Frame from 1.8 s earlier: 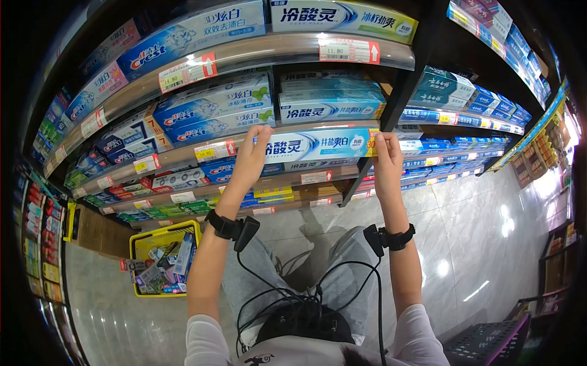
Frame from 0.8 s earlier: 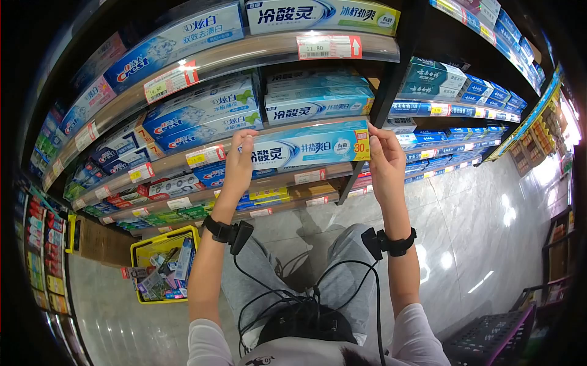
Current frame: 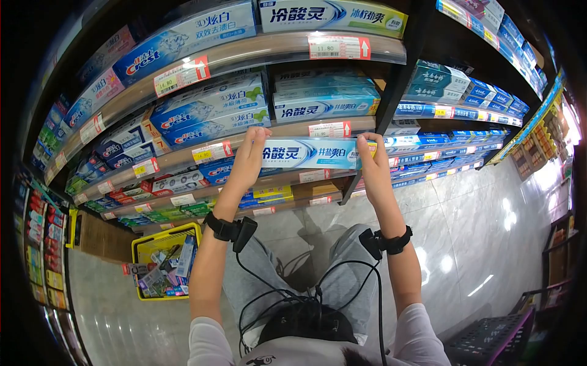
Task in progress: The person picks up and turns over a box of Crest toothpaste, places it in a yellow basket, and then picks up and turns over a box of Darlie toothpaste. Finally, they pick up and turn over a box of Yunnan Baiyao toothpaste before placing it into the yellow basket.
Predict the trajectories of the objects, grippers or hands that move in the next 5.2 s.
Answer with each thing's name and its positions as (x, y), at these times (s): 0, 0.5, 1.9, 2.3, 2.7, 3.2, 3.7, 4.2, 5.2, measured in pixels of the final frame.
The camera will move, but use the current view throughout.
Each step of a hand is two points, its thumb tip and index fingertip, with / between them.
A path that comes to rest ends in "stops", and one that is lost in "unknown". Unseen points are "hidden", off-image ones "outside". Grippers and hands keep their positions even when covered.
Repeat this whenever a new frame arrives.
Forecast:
light blue and white toothpaste box: (314, 153) (315, 152) (316, 156) (312, 171) (288, 173) (195, 228) (161, 242) (178, 238) (181, 238)
left hand: (261, 131)/(267, 135) (260, 132)/(273, 134) (264, 139)/(268, 146) (283, 180)/(273, 166) (260, 193)/(245, 175) (173, 248)/(162, 236) (149, 259)/(140, 249) (175, 244)/(170, 234) (175, 253)/(174, 249)
right hand: (361, 138)/(359, 138) (364, 137)/(363, 138) (352, 150)/(365, 139) (347, 153)/(352, 147) (310, 162)/(322, 143) (204, 222)/(203, 200) (162, 238)/(158, 222) (182, 238)/(171, 228) (189, 237)/(183, 224)

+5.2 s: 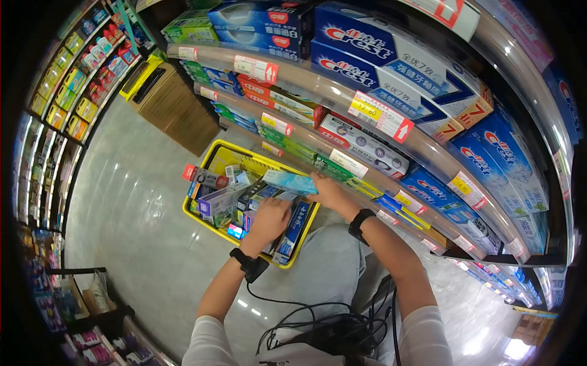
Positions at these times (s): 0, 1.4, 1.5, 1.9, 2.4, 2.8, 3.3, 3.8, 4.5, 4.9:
left hand: (287, 211)/(289, 205) (272, 206)/(275, 204) (277, 208)/(278, 204) (370, 293)/(375, 251) (346, 356)/(345, 296) outside unknown
right hand: (310, 198)/(313, 177) (501, 232)/(518, 221) (498, 230)/(517, 221) (494, 226)/(513, 218) (488, 230)/(497, 221) (516, 286)/(522, 266) unknown

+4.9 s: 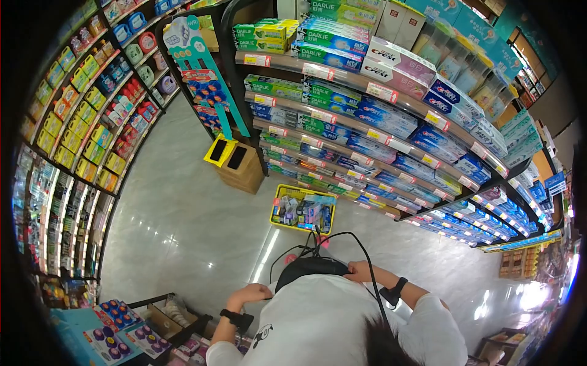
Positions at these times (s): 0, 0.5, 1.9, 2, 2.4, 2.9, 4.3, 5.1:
blue and silver Darlie toothpaste box: hidden hidden hidden hidden hidden hidden (270, 124) (298, 127)
left hand: (268, 295)/(269, 297) (281, 280)/(279, 277) (240, 188)/(238, 188) (239, 169)/(236, 171) (273, 136)/(275, 136) (284, 174)/(294, 175) (253, 122)/(262, 113) (278, 95)/(286, 99)
right hand: (344, 278)/(352, 273) (348, 274)/(355, 274) (334, 199)/(337, 203) (331, 173)/(337, 178) (300, 130)/(303, 132) (297, 131)/(300, 133) (281, 139)/(288, 126) (340, 142)/(336, 142)

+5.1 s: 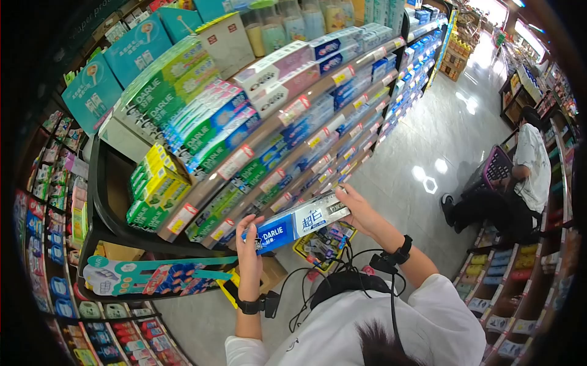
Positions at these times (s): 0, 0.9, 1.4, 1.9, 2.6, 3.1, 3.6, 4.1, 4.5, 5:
blue and silver Darlie toothpaste box: (298, 222) (445, 244) (449, 255) (415, 264) (364, 249) (352, 244) (340, 249) (335, 252) (341, 246) (347, 249)
left hand: (249, 225)/(254, 217) (414, 237)/(409, 234) (409, 252)/(409, 244) (354, 257)/(361, 248) (312, 236)/(321, 223) (306, 244)/(313, 227) (299, 250)/(302, 230) (299, 246)/(292, 215) (286, 225)/(311, 227) (294, 243)/(308, 241)
right hand: (339, 189)/(330, 191) (481, 216)/(467, 220) (492, 243)/(472, 234) (470, 261)/(460, 228) (428, 242)/(410, 237) (391, 239)/(399, 226) (385, 238)/(382, 242) (375, 245)/(381, 241) (382, 244)/(389, 233) (413, 232)/(393, 220)

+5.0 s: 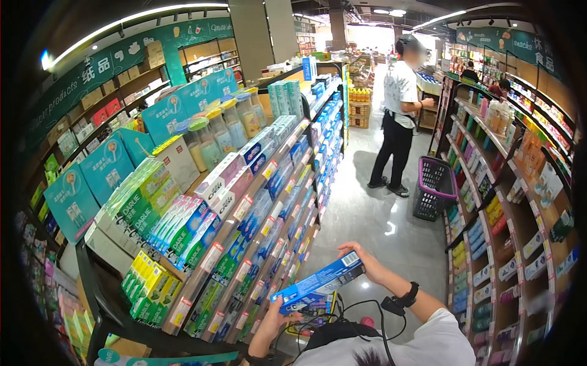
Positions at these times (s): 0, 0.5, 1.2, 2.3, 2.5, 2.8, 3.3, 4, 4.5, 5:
blue and silver Darlie toothpaste box: (319, 284) (320, 290) (303, 296) (300, 317) (293, 318) (297, 318) (309, 304) (309, 279) (318, 312) (313, 325)
left hand: (278, 297)/(290, 295) (296, 320)/(275, 295) (263, 315)/(253, 295) (283, 340)/(263, 325) (259, 326)/(257, 320) (260, 324)/(268, 323) (274, 313)/(286, 311) (286, 294)/(290, 294) (315, 332)/(318, 333) (317, 340)/(320, 340)
right hand: (355, 246)/(340, 248) (360, 243)/(336, 246) (332, 268)/(331, 266) (328, 264)/(312, 278) (321, 288)/(312, 286) (325, 300)/(320, 296) (332, 281)/(329, 280) (322, 269)/(321, 273) (322, 308)/(325, 306) (323, 326)/(320, 323)

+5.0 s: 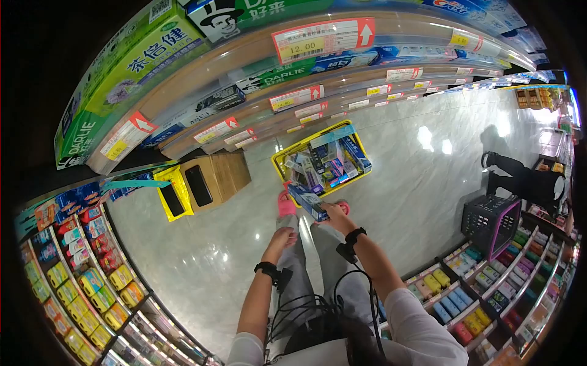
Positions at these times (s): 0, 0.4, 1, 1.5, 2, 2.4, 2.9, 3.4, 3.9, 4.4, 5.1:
blue and silver Darlie toothpaste box: (307, 201) (314, 202) (311, 186) (307, 179) (307, 179) hidden hidden hidden hidden hidden hidden
left hand: (291, 228)/(294, 228) (314, 218)/(314, 215) (305, 219)/(308, 219) (300, 219)/(302, 219) (269, 207)/(274, 206) (237, 208)/(246, 196) (253, 303)/(262, 288) outside/(262, 362) outside/(318, 364) (395, 283)/(381, 250) (494, 105)/(484, 105)
right hand: (315, 215)/(316, 207) (326, 204)/(323, 207) (319, 205)/(323, 192) (317, 211)/(317, 205) (363, 208)/(365, 206) (431, 250)/(432, 247) (419, 293)/(415, 292) (404, 297)/(403, 294) (426, 281)/(421, 280) (396, 299)/(392, 300) (436, 293)/(433, 292)

